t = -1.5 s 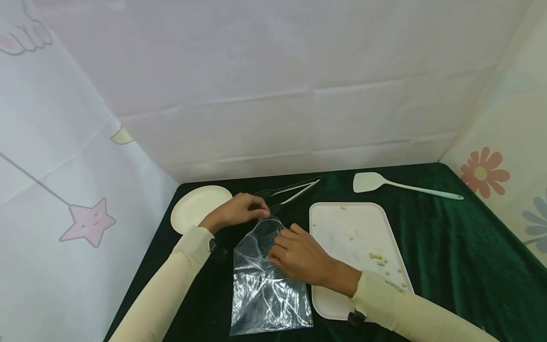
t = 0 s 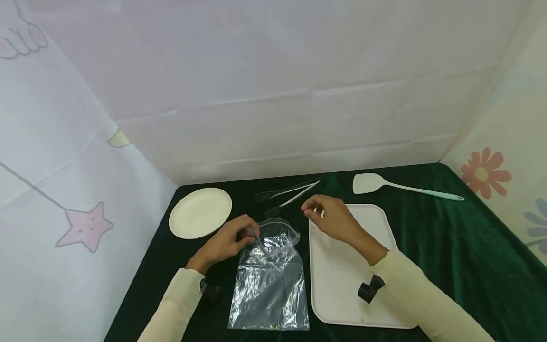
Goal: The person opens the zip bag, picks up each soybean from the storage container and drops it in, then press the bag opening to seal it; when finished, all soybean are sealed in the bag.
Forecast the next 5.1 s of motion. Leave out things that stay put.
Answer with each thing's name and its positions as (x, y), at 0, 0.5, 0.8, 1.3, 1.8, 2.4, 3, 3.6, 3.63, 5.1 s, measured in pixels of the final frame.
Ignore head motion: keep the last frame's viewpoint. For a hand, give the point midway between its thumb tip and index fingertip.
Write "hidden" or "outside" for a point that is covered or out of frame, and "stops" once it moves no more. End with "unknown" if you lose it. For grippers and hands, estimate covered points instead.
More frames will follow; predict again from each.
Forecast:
small yellow soybean: (313, 226) (314, 226) (312, 228) (307, 220) (284, 230) (268, 260) (252, 292) stops
small yellow soybean: (342, 210) (342, 210) (342, 210) (342, 210) (342, 210) (342, 210) (342, 210) (332, 205) (329, 205) (340, 204)
right hand: (297, 213) (308, 223) (306, 227) (300, 220) (279, 230) (329, 203) (336, 209) (325, 204) (323, 204) (333, 203)

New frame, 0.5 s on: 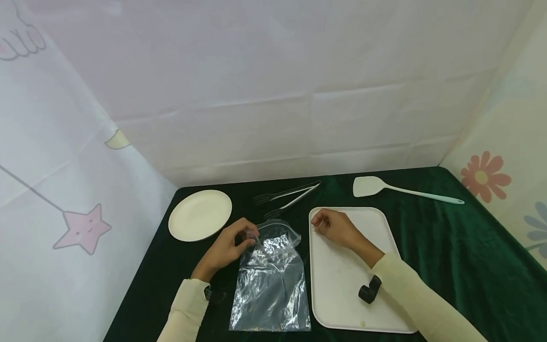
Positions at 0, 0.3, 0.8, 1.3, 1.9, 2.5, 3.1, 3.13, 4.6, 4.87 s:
small yellow soybean: (315, 229) (313, 231) (307, 222) (284, 232) (269, 263) (252, 295) stops
small yellow soybean: (343, 213) (343, 213) (343, 213) (343, 213) (343, 213) (343, 213) (332, 207) (330, 207) (341, 207) (342, 209)
right hand: (309, 226) (306, 230) (300, 222) (279, 233) (330, 206) (336, 211) (326, 207) (324, 207) (333, 206) (338, 208)

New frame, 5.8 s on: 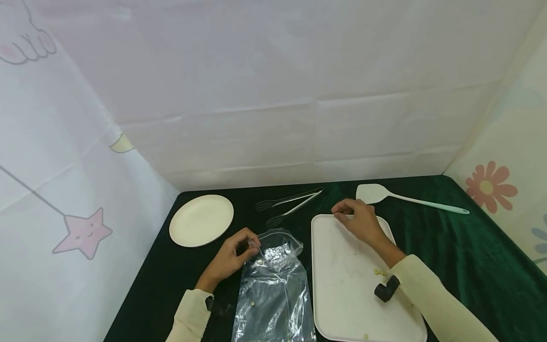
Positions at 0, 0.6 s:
small yellow soybean: (333, 214) (302, 226)
right hand: (327, 213) (298, 224)

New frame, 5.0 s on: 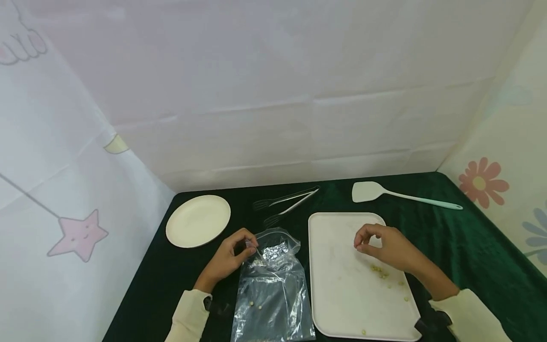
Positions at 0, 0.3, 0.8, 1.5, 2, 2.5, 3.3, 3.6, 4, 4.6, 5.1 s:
small yellow soybean: (373, 267) (373, 267) (366, 261) (333, 228) (295, 235) hidden hidden hidden hidden hidden hidden
small yellow soybean: (377, 269) (377, 269) (377, 269) (377, 269) (377, 269) (377, 269) (377, 269) (365, 261) (362, 245) (329, 223) (300, 232)
right hand: (350, 247) (363, 261) (359, 258) (326, 228) (289, 233) (301, 229) (362, 254) (359, 260) (356, 246) (324, 221) (294, 229)

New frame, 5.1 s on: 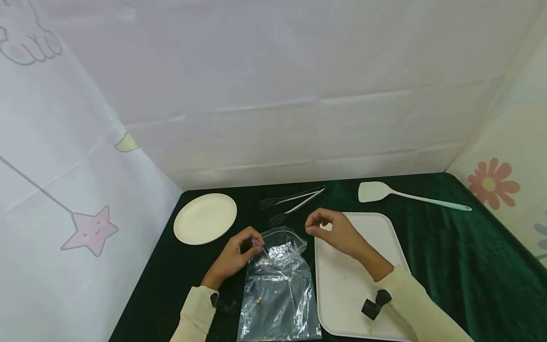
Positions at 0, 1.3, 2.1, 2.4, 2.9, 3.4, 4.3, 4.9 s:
small yellow soybean: (384, 266) (384, 266) (382, 267) (377, 249) (350, 229) (313, 233) hidden hidden
right hand: (300, 228) (347, 235) (374, 263) (370, 247) (345, 229) (307, 231) (326, 235) (369, 269)

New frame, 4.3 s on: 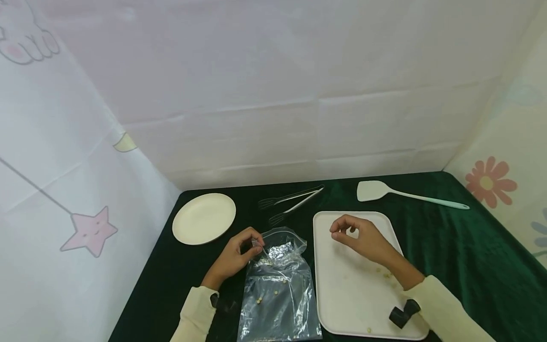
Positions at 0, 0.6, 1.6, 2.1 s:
small yellow soybean: (378, 270) (377, 270) (344, 232) (305, 233)
right hand: (326, 234) (368, 268) (338, 230) (300, 230)

